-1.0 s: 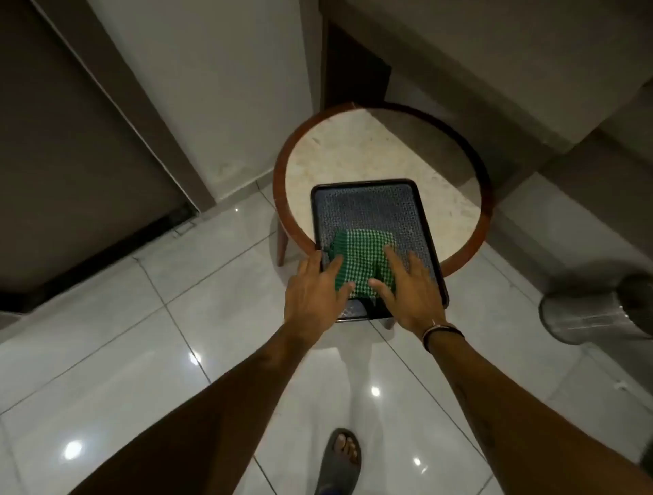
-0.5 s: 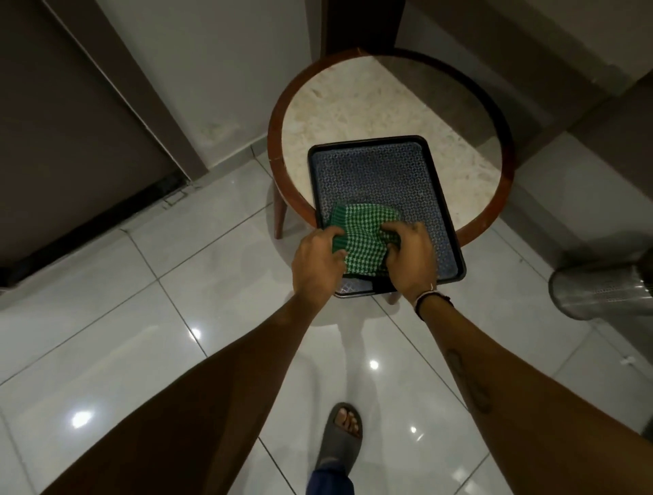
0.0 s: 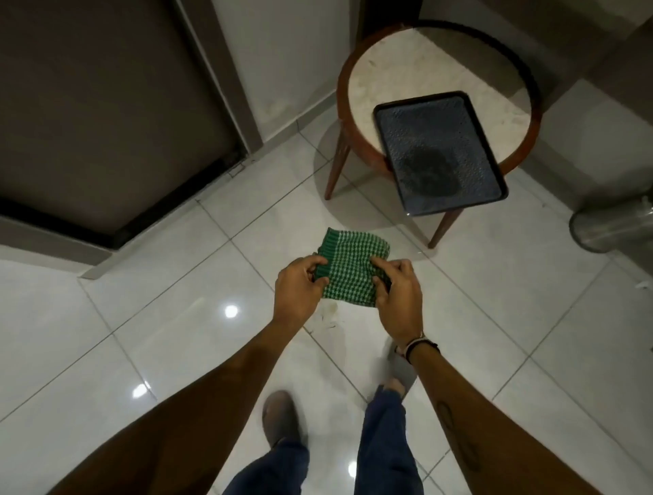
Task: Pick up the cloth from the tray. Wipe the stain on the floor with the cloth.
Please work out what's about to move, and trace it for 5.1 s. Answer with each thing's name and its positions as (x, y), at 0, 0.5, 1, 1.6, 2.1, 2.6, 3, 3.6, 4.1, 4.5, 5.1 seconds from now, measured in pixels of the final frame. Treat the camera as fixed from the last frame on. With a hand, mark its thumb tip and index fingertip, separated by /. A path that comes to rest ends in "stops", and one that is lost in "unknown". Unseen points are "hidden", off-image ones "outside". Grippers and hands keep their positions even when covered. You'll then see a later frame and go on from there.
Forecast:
green checkered cloth: (352, 266) (316, 391) (337, 377) (343, 345) (350, 323) (346, 327) (350, 308) (323, 315) (326, 320) (313, 315) (332, 323)
left hand: (326, 283)/(325, 262) (300, 403)/(294, 387) (316, 382)/(320, 372) (306, 346)/(291, 329) (305, 346)/(291, 328) (308, 348)/(292, 328) (298, 340)/(281, 320) (294, 339)/(281, 321) (295, 339)/(281, 320) (294, 338)/(280, 320) (275, 338)/(257, 320)
right hand: (381, 280)/(375, 259) (342, 398)/(335, 379) (357, 386)/(353, 373) (333, 342)/(345, 327) (341, 319)/(352, 305) (336, 326)/(346, 310) (338, 304)/(351, 292) (311, 318)/(317, 299) (313, 324)/(319, 304) (300, 319)/(304, 300) (319, 327)/(322, 308)

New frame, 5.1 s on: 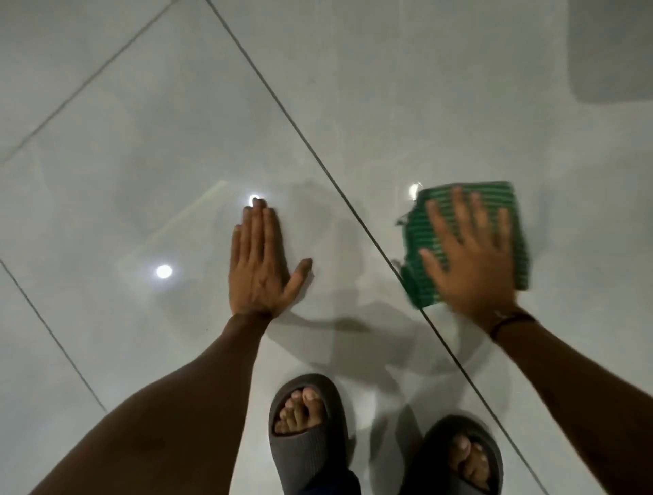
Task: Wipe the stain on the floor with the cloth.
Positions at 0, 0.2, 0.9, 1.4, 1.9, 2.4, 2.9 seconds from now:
green checkered cloth: (464, 243) (431, 142) (316, 174) (349, 160) (446, 212) (533, 239) (451, 321)
left hand: (306, 257)/(264, 209) (303, 258)/(255, 210) (303, 257)/(252, 210) (298, 256)/(250, 209) (344, 272)/(323, 219) (353, 276)/(345, 234) (441, 318)/(422, 308)
right hand: (420, 247)/(435, 197) (386, 132)/(415, 92) (283, 193)/(278, 143) (317, 177)/(320, 130) (413, 215)/(435, 173) (499, 222)/(538, 194) (486, 320)/(489, 307)

